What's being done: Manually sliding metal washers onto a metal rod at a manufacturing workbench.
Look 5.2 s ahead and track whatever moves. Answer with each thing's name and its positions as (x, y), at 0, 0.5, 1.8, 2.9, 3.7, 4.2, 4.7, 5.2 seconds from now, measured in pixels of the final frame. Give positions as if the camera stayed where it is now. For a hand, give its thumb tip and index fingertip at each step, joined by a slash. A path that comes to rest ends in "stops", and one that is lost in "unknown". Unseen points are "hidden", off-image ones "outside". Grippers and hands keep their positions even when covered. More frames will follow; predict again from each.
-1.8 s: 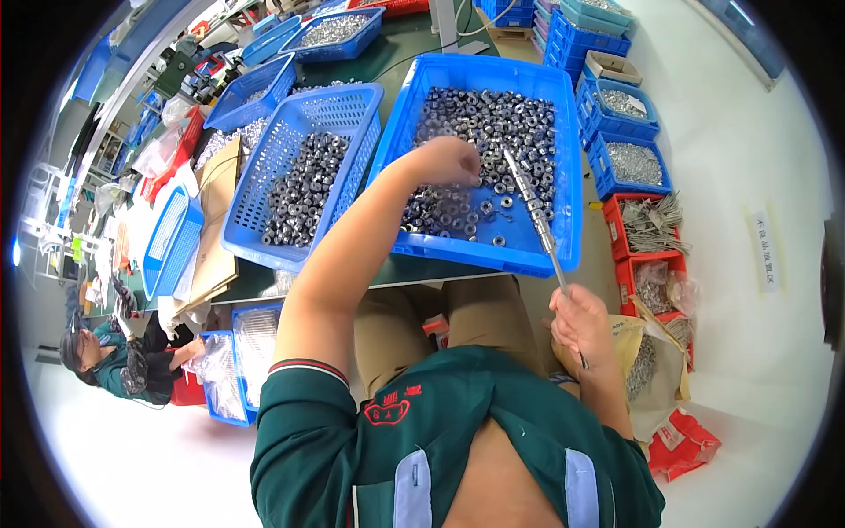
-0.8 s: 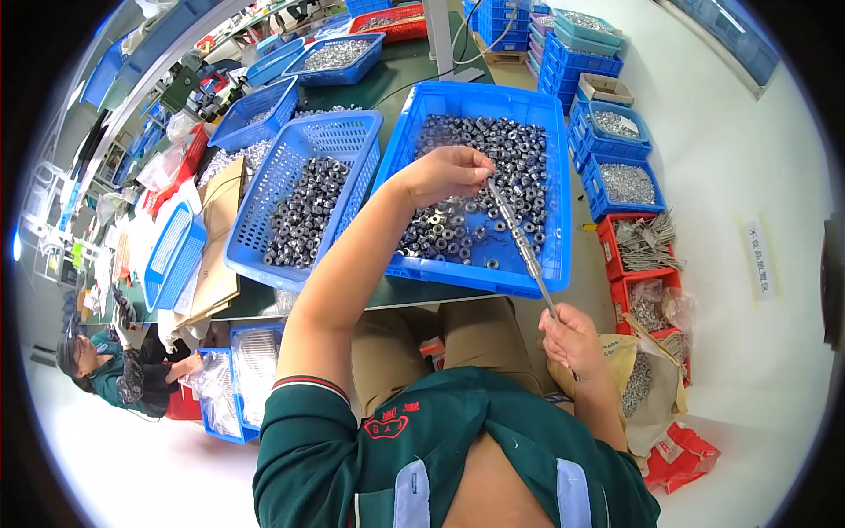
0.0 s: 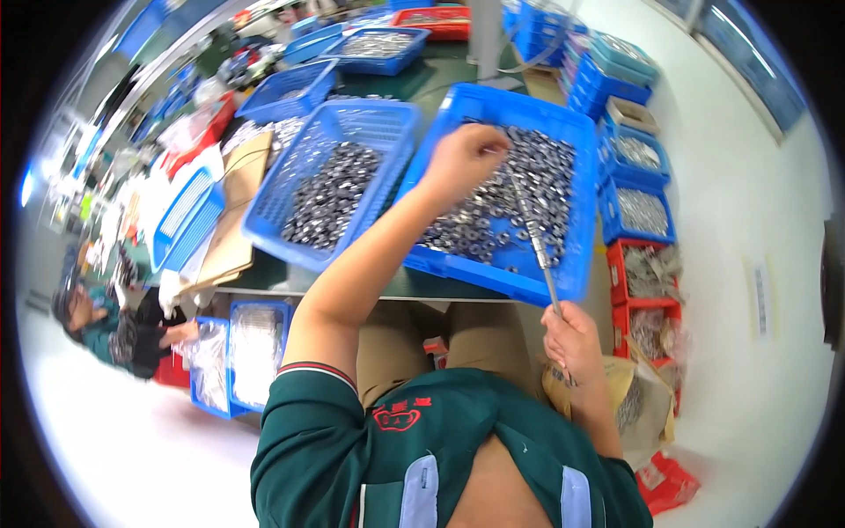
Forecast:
long metal rod: (545, 269) (384, 221) (582, 297) (558, 286) (565, 286) (560, 289) (557, 286) (575, 281)
metal washer: hidden hidden hidden (525, 183) (561, 255) (554, 261) (550, 256) (572, 253)
metal washer: hidden hidden hidden hidden hidden (525, 179) (541, 216) (572, 247)
left hand: (503, 158)/(508, 150) (379, 210)/(382, 201) (503, 237)/(511, 230) (526, 173)/(534, 188) (500, 229)/(501, 217) (524, 174)/(531, 176) (542, 218)/(546, 223) (520, 223)/(528, 214)
right hand: (549, 314)/(547, 323) (390, 228)/(394, 238) (582, 345)/(579, 353) (563, 334)/(559, 342) (560, 326)/(558, 331) (559, 327)/(559, 335) (553, 326)/(553, 333) (569, 320)/(564, 325)

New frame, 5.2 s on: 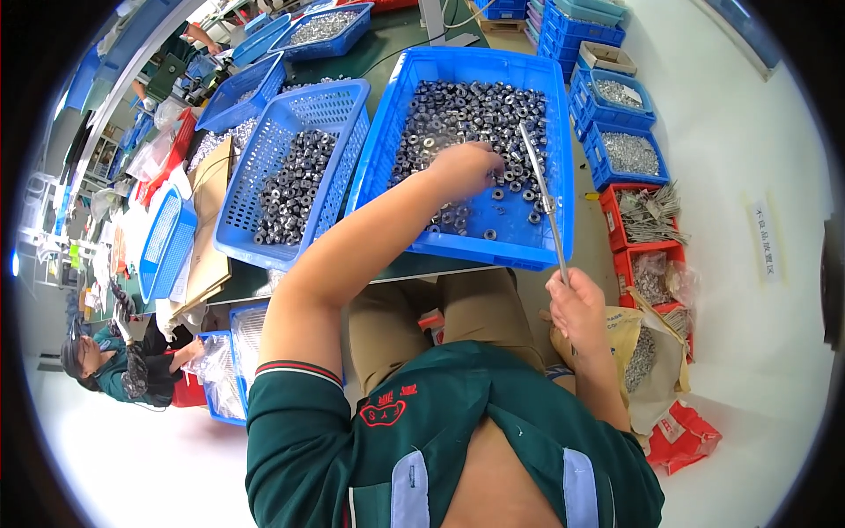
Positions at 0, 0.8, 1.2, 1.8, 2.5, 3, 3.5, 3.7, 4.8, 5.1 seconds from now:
long metal rod: (556, 238) (550, 244) (550, 240) (544, 248) (537, 251) (535, 240) (527, 240) (528, 234) (523, 246) (526, 245)
metal washer: (548, 209) (542, 213) (542, 214) (532, 222) (526, 226) (527, 221) (519, 221) (523, 220) (517, 231) (521, 230)
metal washer: (547, 202) (541, 206) (540, 207) (529, 215) (522, 218) (520, 204) (514, 204) (515, 200) (507, 208) (512, 207)
metal washer: hidden hidden hidden (489, 139) (484, 132) (484, 121) (485, 124) (479, 116) (463, 108) (468, 116)
left hand: (490, 183)/(498, 172) (499, 199)/(501, 190) (493, 158)/(499, 155) (492, 133)/(497, 128) (482, 126)/(489, 113) (477, 116)/(498, 117) (481, 115)/(502, 126) (469, 111)/(499, 119) (447, 99)/(457, 95) (453, 101)/(474, 104)
right hand: (555, 281)/(551, 287) (551, 286)/(548, 291) (549, 286)/(548, 292) (549, 293)/(550, 299) (546, 296)/(542, 307) (560, 285)/(545, 302) (533, 287)/(531, 294) (548, 290)/(543, 303) (530, 289)/(525, 301) (534, 287)/(528, 298)

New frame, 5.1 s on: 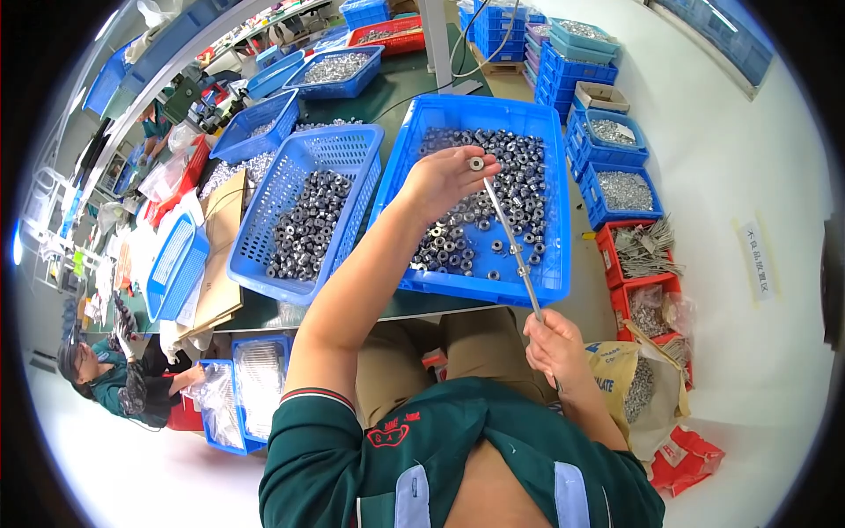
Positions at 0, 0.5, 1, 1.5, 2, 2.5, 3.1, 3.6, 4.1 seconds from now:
long metal rod: (528, 284) (531, 280) (526, 276) (528, 276) (513, 256) (394, 245) (337, 280) (544, 260) (567, 279)
metal washer: (523, 271) (526, 267) (523, 269) (524, 268) (510, 249) hidden hidden hidden hidden
metal washer: (515, 249) (517, 245) (515, 245) (515, 240) (496, 217) hidden hidden hidden hidden
left hand: (461, 150)/(481, 152) (479, 160)/(490, 153) (482, 156)/(496, 151) (483, 158)/(500, 167) (457, 150)/(481, 153) (382, 229)/(390, 217) (311, 221)/(309, 219) (407, 192)/(406, 183) (503, 254)/(502, 243)
right hand: (535, 322)/(530, 333) (539, 319)/(534, 330) (532, 322)/(527, 331) (530, 317)/(525, 326) (532, 296)/(528, 315) (392, 241)/(394, 257) (365, 302)/(372, 314) (550, 299)/(545, 312) (567, 324)/(564, 332)

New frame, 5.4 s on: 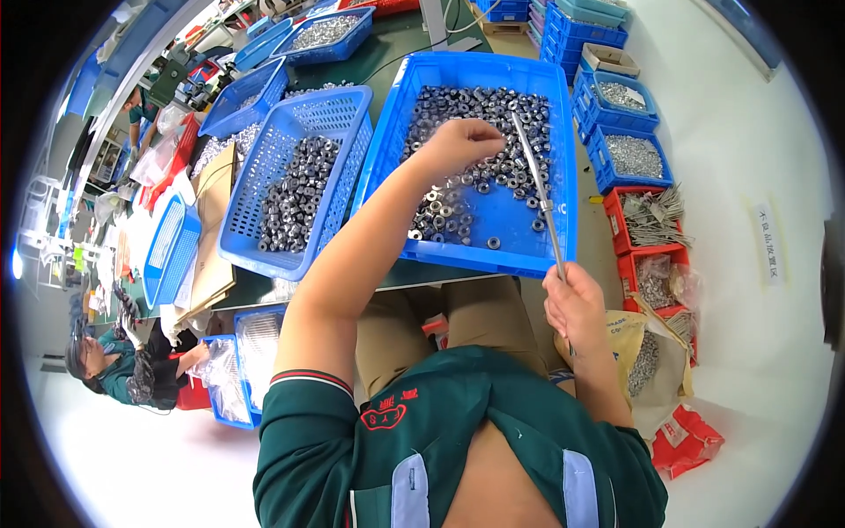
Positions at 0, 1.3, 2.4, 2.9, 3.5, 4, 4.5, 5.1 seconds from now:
long metal rod: (553, 234) hidden (540, 251) (550, 250) (540, 254) (538, 249) (548, 252) (545, 249)
metal washer: (547, 205) hidden (531, 226) (544, 229) (535, 239) (532, 234) (544, 232) (540, 232)
metal washer: hidden hidden (517, 187) (543, 222) (532, 232) (529, 227) (541, 225) (537, 224)
metal washer: hidden hidden hidden hidden (487, 137) (510, 173) (538, 217) (536, 216)
left hand: (502, 159)/(505, 156) (464, 198)/(464, 193) (514, 188)/(518, 191) (481, 205)/(483, 193) (479, 128)/(490, 131) (509, 173)/(513, 176) (445, 195)/(442, 181) (477, 199)/(483, 187)

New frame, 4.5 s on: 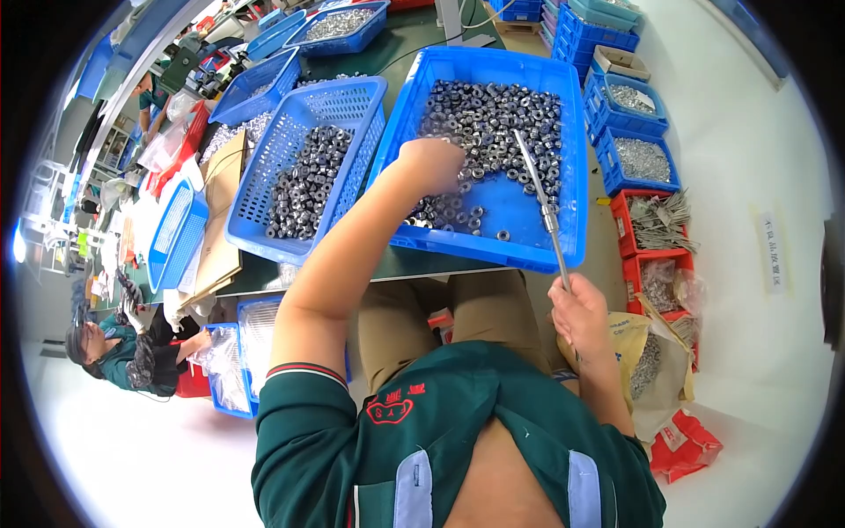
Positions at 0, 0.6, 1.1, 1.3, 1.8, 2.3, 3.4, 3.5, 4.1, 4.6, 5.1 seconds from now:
metal washer: hidden hidden hidden hidden (502, 129) (505, 134) (544, 197) (544, 198) (530, 205) stops
left hand: (453, 187)/(450, 173) (485, 192)/(491, 181) (494, 196)/(499, 186) (501, 179)/(498, 166) (499, 126)/(500, 126) (497, 126)/(498, 126) (484, 187)/(488, 185) (485, 185)/(489, 181) (484, 120)/(497, 124) (493, 136)/(498, 133) (497, 129)/(502, 127)

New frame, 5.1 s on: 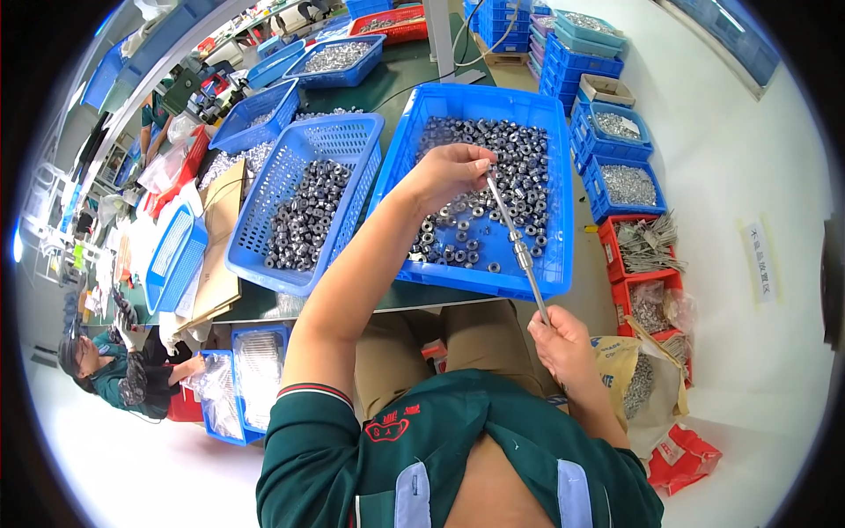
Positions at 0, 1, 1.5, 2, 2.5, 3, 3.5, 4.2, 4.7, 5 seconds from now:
metal washer: (488, 169) (456, 131) (457, 133) (475, 152) (504, 193) (533, 230) (530, 232) (515, 232) (513, 239) (515, 230)
metal washer: hidden hidden hidden hidden hidden hidden hidden (483, 166) (481, 174) (493, 181)
left hand: (489, 165)/(494, 163) (442, 124)/(463, 127) (445, 127)/(470, 127) (467, 144)/(482, 148) (500, 193)/(508, 191) (482, 196)/(481, 189) (476, 204)/(481, 202) (479, 156)/(485, 154) (483, 163)/(489, 166) (497, 169)/(505, 168)

